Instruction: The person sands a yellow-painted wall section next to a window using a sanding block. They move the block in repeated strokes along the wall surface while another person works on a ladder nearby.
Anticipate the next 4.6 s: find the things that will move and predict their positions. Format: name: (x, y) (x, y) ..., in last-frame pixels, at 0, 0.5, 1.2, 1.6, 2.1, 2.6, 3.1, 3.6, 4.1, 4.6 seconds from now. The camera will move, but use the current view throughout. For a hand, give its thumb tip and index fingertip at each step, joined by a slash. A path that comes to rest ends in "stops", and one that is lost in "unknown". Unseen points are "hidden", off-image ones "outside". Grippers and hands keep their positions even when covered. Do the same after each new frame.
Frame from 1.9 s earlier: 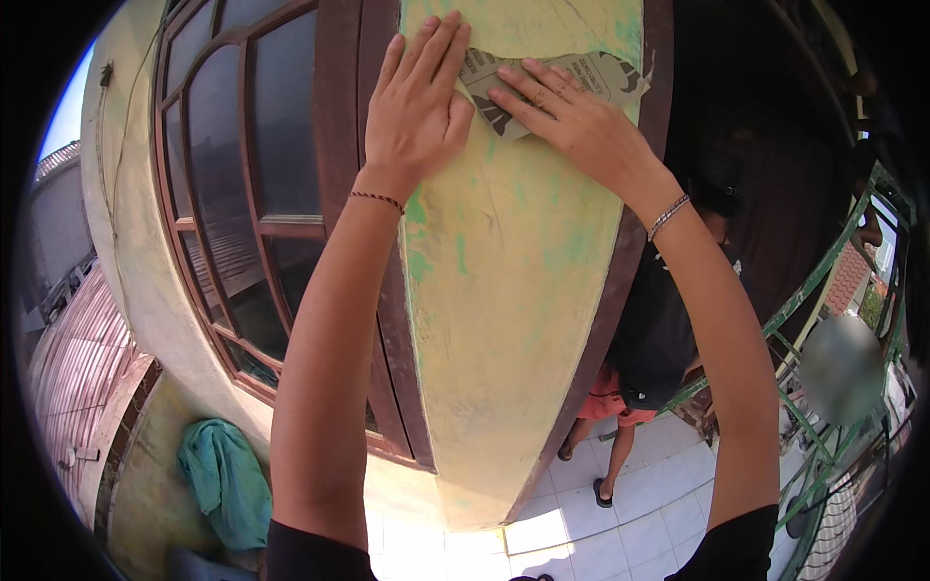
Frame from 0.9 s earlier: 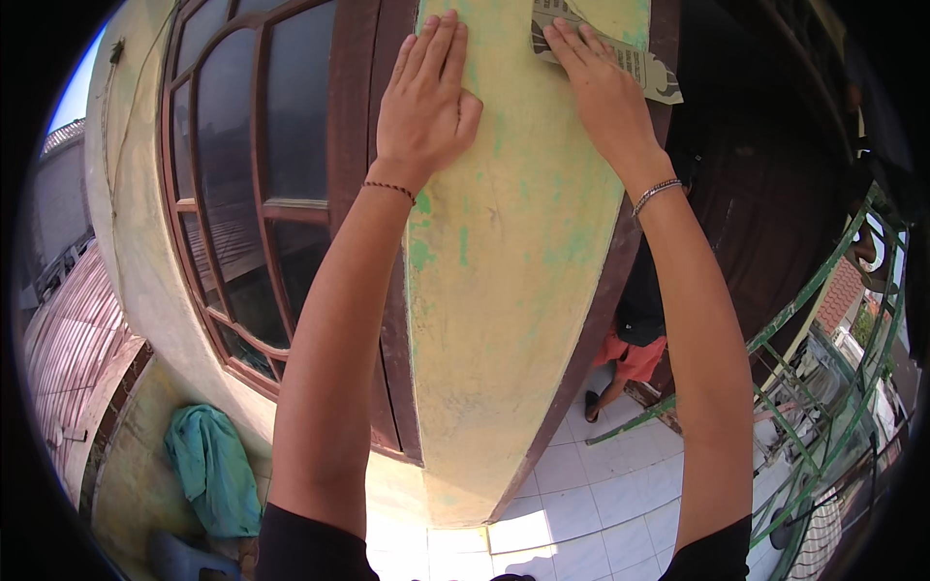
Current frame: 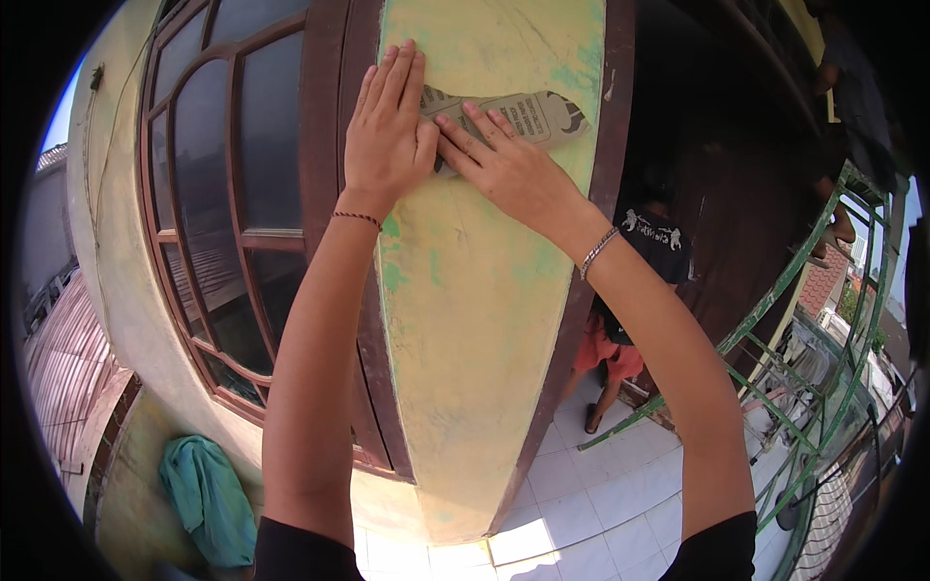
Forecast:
torn gray-green printed sandpaper sheet: (497, 123) (513, 156) (498, 206) (534, 142) (557, 134) (510, 198) (506, 214) (530, 127) (523, 133) (495, 212)
right hand: (484, 145)/(449, 111) (499, 203)/(467, 166) (488, 236)/(450, 207) (501, 175)/(477, 132) (515, 174)/(498, 134) (494, 211)/(479, 170) (492, 227)/(473, 185) (499, 160)/(491, 109) (494, 171)/(491, 120) (477, 221)/(471, 173)

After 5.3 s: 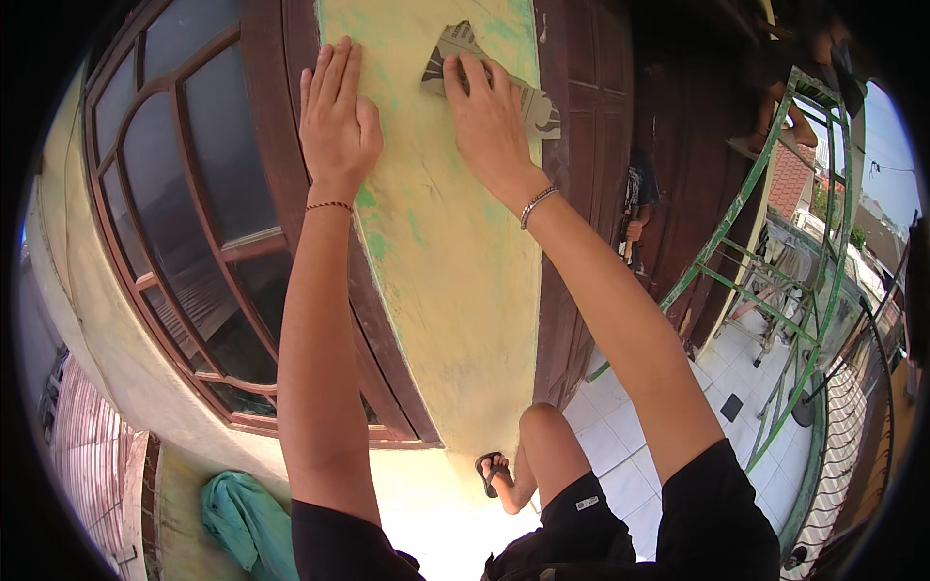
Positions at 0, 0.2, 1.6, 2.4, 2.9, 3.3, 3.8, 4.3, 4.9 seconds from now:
torn gray-green printed sandpaper sheet: (490, 84) (457, 190) (534, 73) (499, 141) (497, 105) (516, 36) (517, 41) (441, 58) (412, 81)
left hand: (348, 99)/(349, 48) (340, 101)/(342, 50) (353, 99)/(354, 45) (356, 105)/(352, 54) (371, 114)/(371, 58) (409, 100)/(406, 49) (412, 106)/(404, 53) (392, 116)/(361, 62) (373, 123)/(315, 79)
right hand: (450, 119)/(440, 79) (434, 211)/(417, 181) (516, 103)/(504, 56) (495, 154)/(466, 115) (496, 126)/(469, 91) (500, 60)/(480, 20) (494, 68)/(471, 30) (450, 90)/(402, 63) (388, 97)/(337, 79)

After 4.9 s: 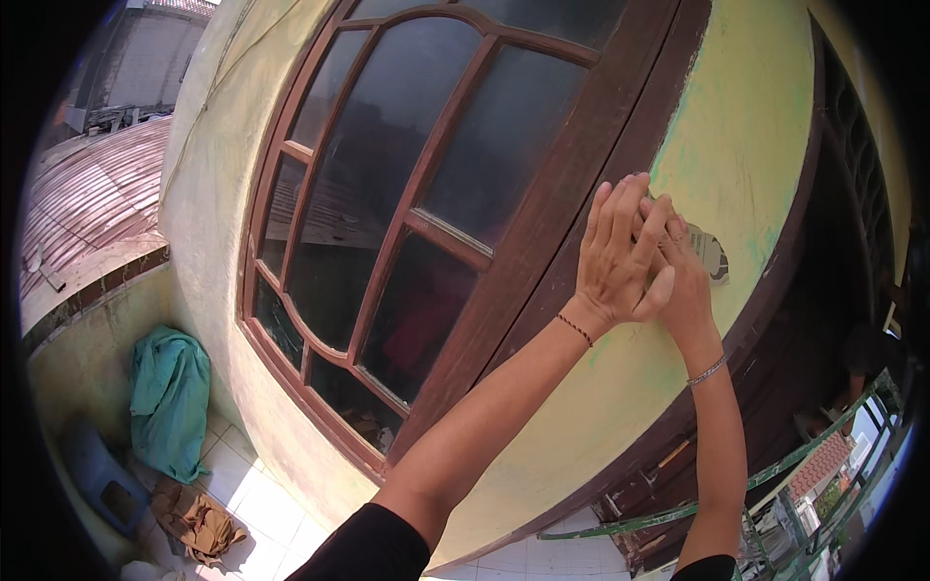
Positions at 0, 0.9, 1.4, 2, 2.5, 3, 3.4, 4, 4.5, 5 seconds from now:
torn gray-green printed sandpaper sheet: (689, 244) (708, 175) (671, 250) (706, 172) (734, 208) (732, 254) (660, 333) (628, 387) (597, 413) (647, 375)
left hand: (660, 259)/(656, 185) (656, 263)/(645, 192) (648, 258)/(642, 192) (655, 268)/(653, 202) (644, 286)/(653, 219) (632, 271)/(652, 223) (633, 277)/(658, 230) (633, 277)/(659, 229) (645, 301)/(677, 262) (644, 292)/(684, 267)
right hand: (659, 236)/(645, 189) (693, 208)/(682, 149) (649, 250)/(647, 200) (665, 193)/(666, 145) (697, 226)/(699, 180) (688, 291)/(689, 250) (621, 380)/(618, 352) (616, 414)/(610, 391) (608, 433)/(596, 414) (639, 412)/(628, 392)

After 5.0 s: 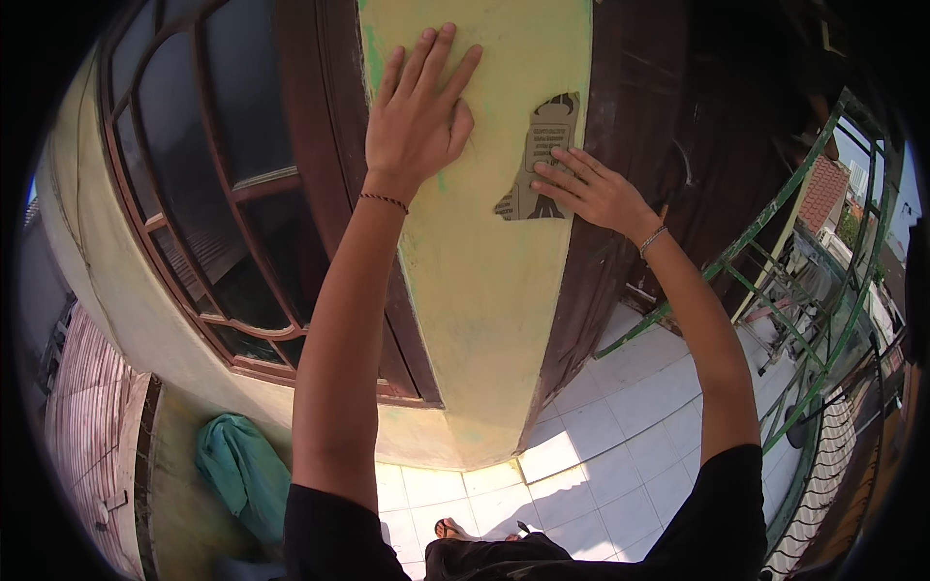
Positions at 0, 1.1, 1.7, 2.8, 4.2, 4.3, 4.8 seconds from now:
torn gray-green printed sandpaper sheet: (542, 163) outside outside outside outside outside outside
left hand: (456, 92)/(479, 42) (437, 99)/(448, 41) (437, 95)/(450, 35) (484, 0)/outside outside (508, 17)/outside outside
right hand: (561, 203)/(530, 190) (548, 27)/outside outside (575, 21)/outside (562, 14)/outside (562, 30)/outside (568, 11)/outside

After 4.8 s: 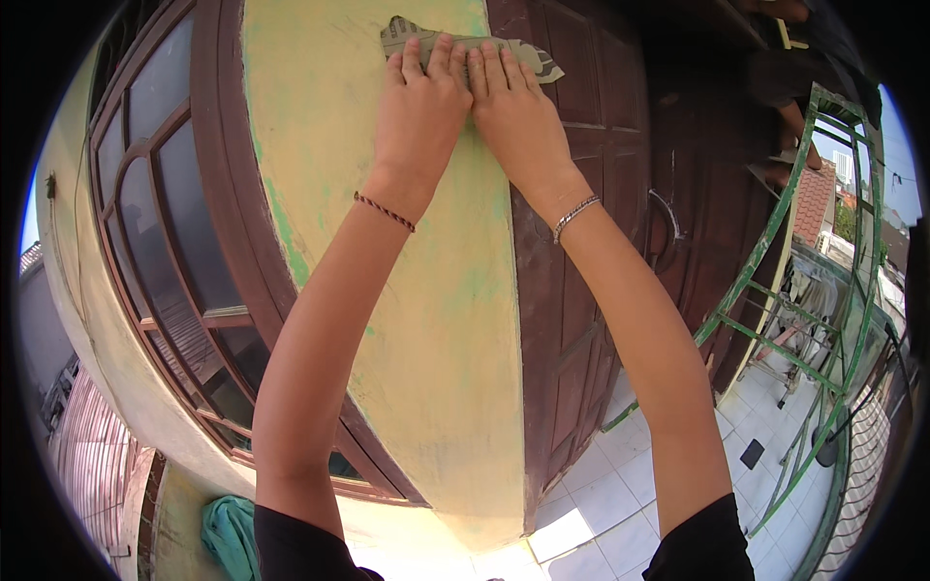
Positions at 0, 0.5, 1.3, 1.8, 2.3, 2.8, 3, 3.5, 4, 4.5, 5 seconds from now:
torn gray-green printed sandpaper sheet: (468, 52) (475, 40) (461, 41) (445, 56) (424, 94) (429, 75) (450, 45) (463, 80) (450, 99) (462, 64) (473, 62)
left hand: (433, 97)/(459, 48) (435, 89)/(458, 41) (411, 95)/(435, 38) (395, 105)/(419, 52) (376, 133)/(403, 80) (410, 108)/(418, 61) (418, 88)/(433, 44) (435, 100)/(473, 59) (437, 122)/(450, 81) (399, 109)/(381, 39) (420, 122)/(407, 41)
right hand: (499, 98)/(484, 51) (499, 87)/(483, 44) (477, 88)/(466, 46) (458, 99)/(451, 57) (439, 129)/(430, 87) (462, 110)/(446, 73) (486, 94)/(464, 56) (607, 437)/(603, 423) (463, 123)/(452, 55) (487, 78)/(445, 49) (494, 71)/(445, 45)

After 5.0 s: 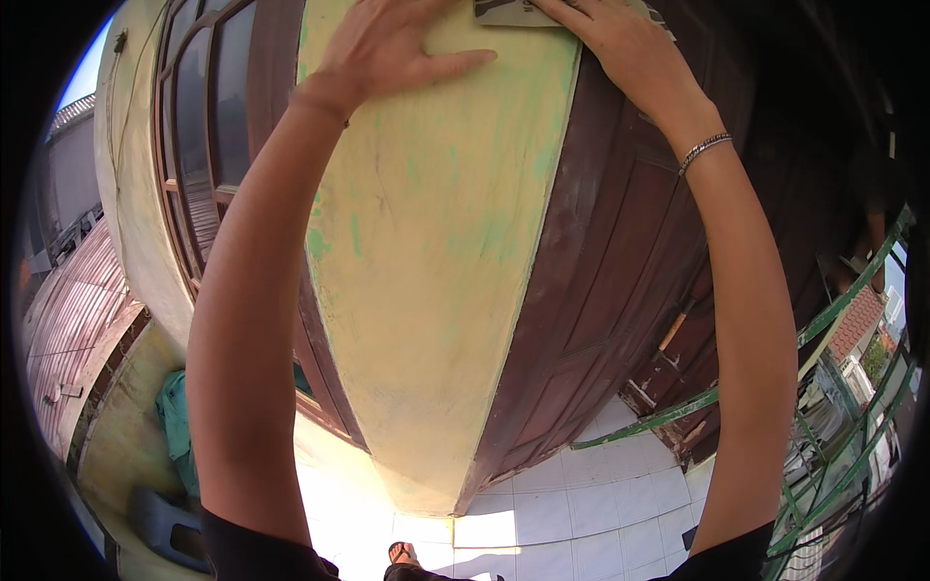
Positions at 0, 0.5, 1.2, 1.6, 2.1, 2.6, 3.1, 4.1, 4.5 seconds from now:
torn gray-green printed sandpaper sheet: (559, 9) (580, 32) (587, 24) (565, 43) (609, 41) (611, 35) (589, 32) (514, 19) outside
left hand: (482, 52)/outside (491, 57)/outside (475, 68)/outside (474, 63)/outside (477, 62)/outside (476, 61)/outside (472, 60)/outside (457, 41)/(485, 2) (476, 17)/outside
right hand: (580, 24)/outside (574, 55)/(522, 7) (561, 46)/outside (565, 57)/outside (583, 60)/outside (581, 63)/(529, 12) (582, 56)/(524, 10) (560, 53)/(524, 10) (581, 24)/outside

